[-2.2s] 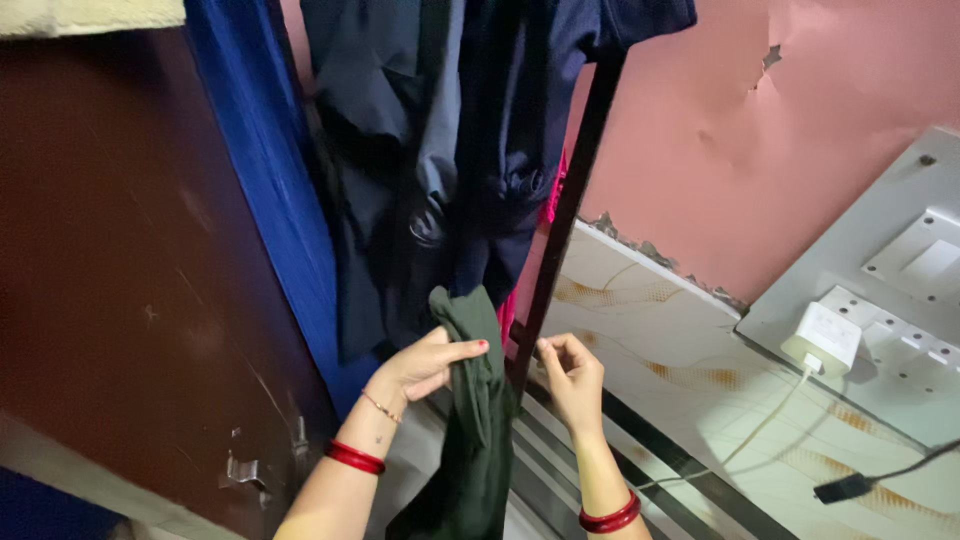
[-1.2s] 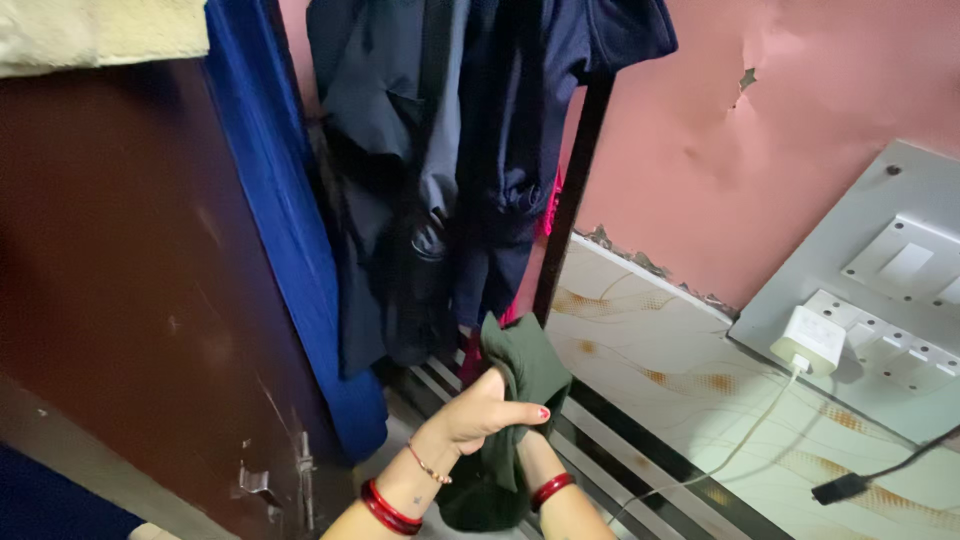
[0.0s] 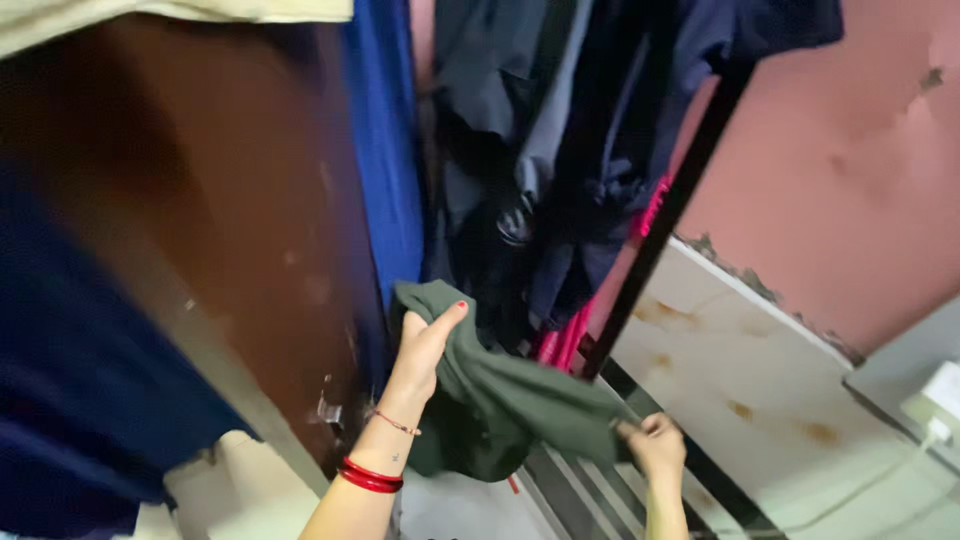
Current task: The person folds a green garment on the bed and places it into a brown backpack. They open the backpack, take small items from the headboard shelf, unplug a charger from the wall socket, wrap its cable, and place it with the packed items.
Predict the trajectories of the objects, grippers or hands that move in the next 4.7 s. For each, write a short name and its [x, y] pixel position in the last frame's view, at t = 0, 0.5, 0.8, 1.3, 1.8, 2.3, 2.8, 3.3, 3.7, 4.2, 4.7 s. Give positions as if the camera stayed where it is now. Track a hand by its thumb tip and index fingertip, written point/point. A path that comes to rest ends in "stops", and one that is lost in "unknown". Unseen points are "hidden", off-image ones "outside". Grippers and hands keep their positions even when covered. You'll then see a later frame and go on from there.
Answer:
dark green T-shirt: [487, 397] [454, 521] outside outside hidden hidden hidden hidden hidden outside hidden
left hand: [461, 304]/[460, 300] [448, 528]/[433, 493] outside unknown
right hand: [618, 424]/[640, 431] [466, 461]/[459, 435] [389, 497]/[370, 490] outside unknown

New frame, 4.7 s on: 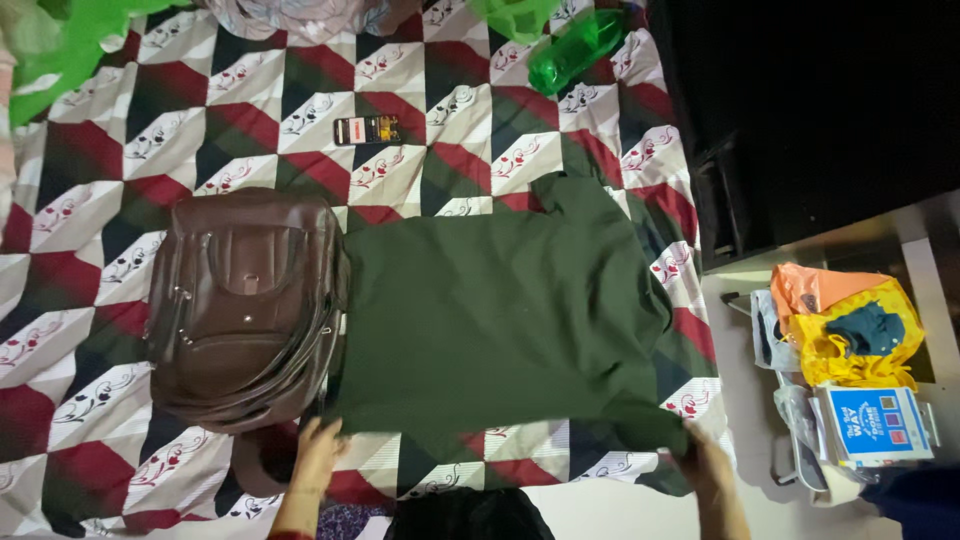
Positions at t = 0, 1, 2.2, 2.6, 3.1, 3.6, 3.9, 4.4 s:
dark green T-shirt: [502, 322] [515, 271] [521, 290] [518, 285] [534, 320] [532, 330] [535, 314] [516, 314]
left hand: [341, 414]/[338, 406] [334, 355]/[333, 361] [385, 368]/[365, 366] [390, 369]/[368, 368] [406, 453]/[402, 457] [417, 462]/[409, 462] [399, 367]/[399, 363] [388, 313]/[373, 272]
right hand: [679, 410]/[672, 413] [789, 377]/[792, 374] [666, 325]/[666, 336] [661, 318]/[658, 329] [715, 337]/[713, 352] [710, 338]/[720, 341] [693, 310]/[696, 308] [575, 194]/[574, 192]

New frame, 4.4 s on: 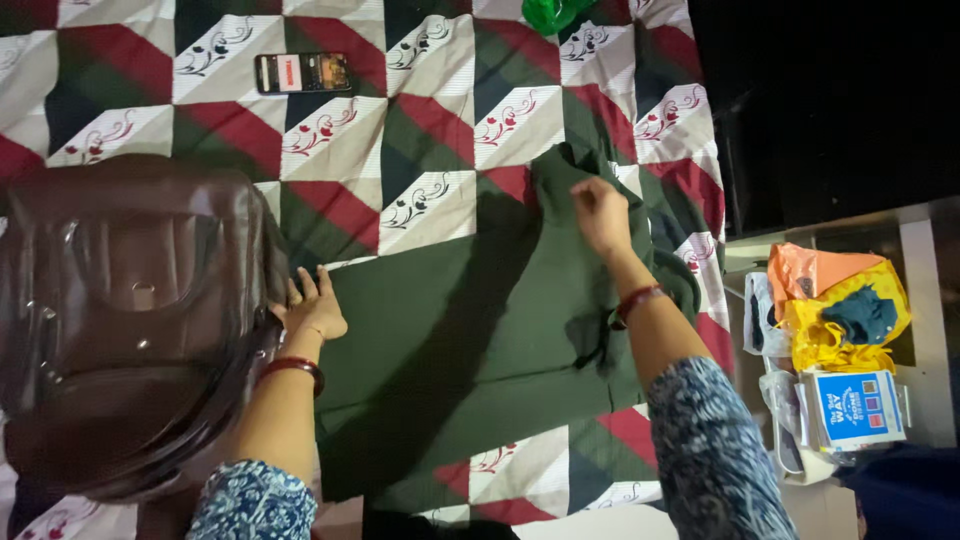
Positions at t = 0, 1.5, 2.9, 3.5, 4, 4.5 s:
dark green T-shirt: [487, 337] [487, 334] [503, 371] [415, 372] [559, 361] [532, 361]
left hand: [330, 319]/[314, 264] [382, 338]/[313, 256] [359, 398]/[337, 405] [221, 407]/[207, 388] [575, 364]/[551, 332] [446, 400]/[426, 406]
right hand: [578, 196]/[577, 193] [552, 180]/[557, 140] [665, 322]/[698, 319] [455, 401]/[454, 354] [606, 418]/[616, 394] [606, 394]/[636, 385]

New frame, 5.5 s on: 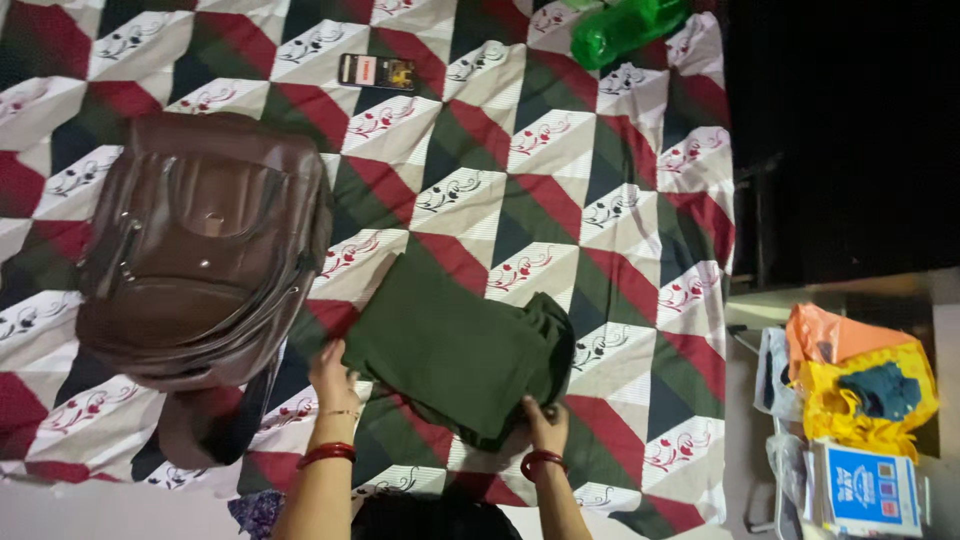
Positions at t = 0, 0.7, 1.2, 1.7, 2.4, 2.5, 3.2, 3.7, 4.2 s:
dark green T-shirt: [453, 348] [435, 340] [409, 387] [419, 400] [356, 367] [341, 368] [262, 365] [321, 366] [309, 354]
brown leather backpack: [207, 252] [207, 252] [207, 252] [207, 252] [179, 243] [173, 242] [167, 251] [169, 262] [181, 268]
left hand: [339, 344]/[339, 343] [456, 401]/[417, 383] [451, 426]/[427, 376] [365, 435]/[354, 412] [139, 324]/[142, 306] [126, 295]/[123, 284] [216, 222]/[216, 218] [229, 244]/[232, 241] [232, 283]/[235, 278]
right hand: [528, 391]/[546, 393] [485, 349]/[484, 305] [445, 390]/[429, 390] [433, 393]/[427, 381] [365, 383]/[377, 359] [351, 387]/[365, 360] [264, 396]/[291, 371] [256, 319]/[269, 315] [222, 315]/[221, 305]

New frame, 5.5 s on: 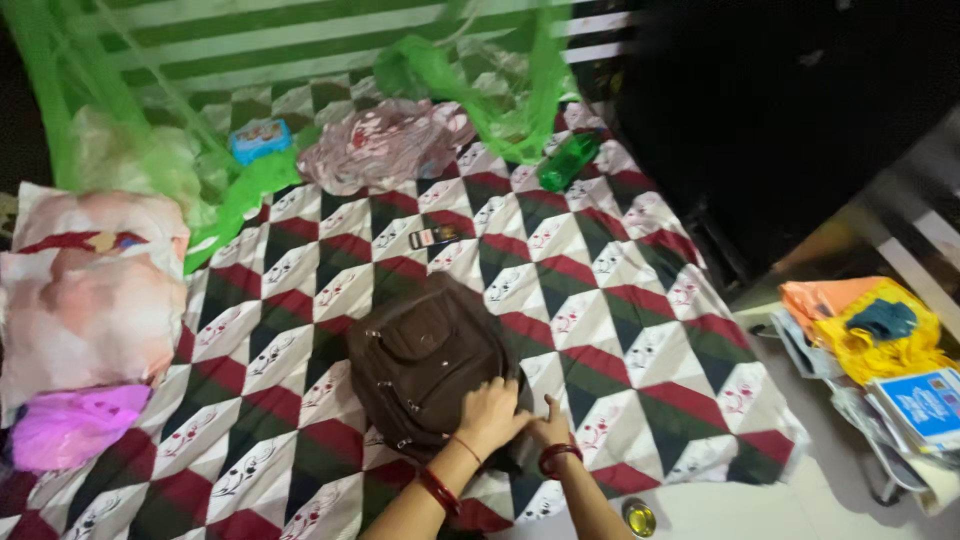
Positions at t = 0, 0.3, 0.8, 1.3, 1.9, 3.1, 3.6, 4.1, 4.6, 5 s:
brown leather backpack: [432, 368] [432, 389] hidden hidden hidden hidden hidden hidden hidden hidden
left hand: [529, 414]/[510, 391] [680, 527]/[641, 482] outside outside unknown
right hand: [522, 412]/[544, 387] [643, 445]/[641, 435] outside unknown

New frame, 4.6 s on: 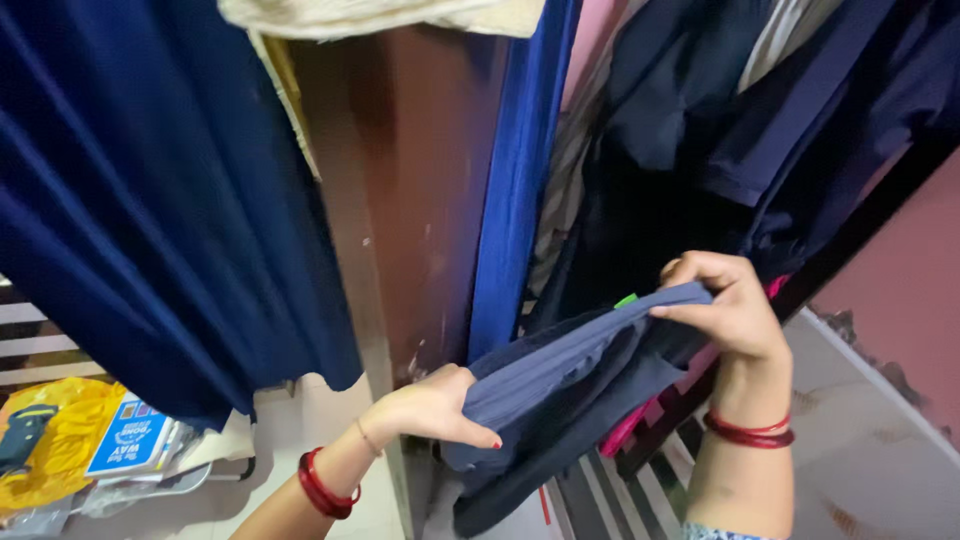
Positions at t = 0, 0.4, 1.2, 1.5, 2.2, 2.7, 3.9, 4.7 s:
grey-blue trousers: [570, 397] [538, 457] [374, 534] [384, 515] [361, 455] [272, 474] [226, 434] outside
left hand: [496, 442]/[496, 384] [349, 487]/[360, 469] outside outside [188, 445]/[160, 450] [162, 477]/[99, 450] [87, 434]/outside [232, 513]/[216, 487]
right hand: [658, 313]/[674, 302] [689, 408]/[689, 377] [555, 513]/[553, 478] [565, 474]/[574, 454] [331, 372]/[357, 374] [188, 488]/[186, 431] [333, 461]/[305, 458] outside

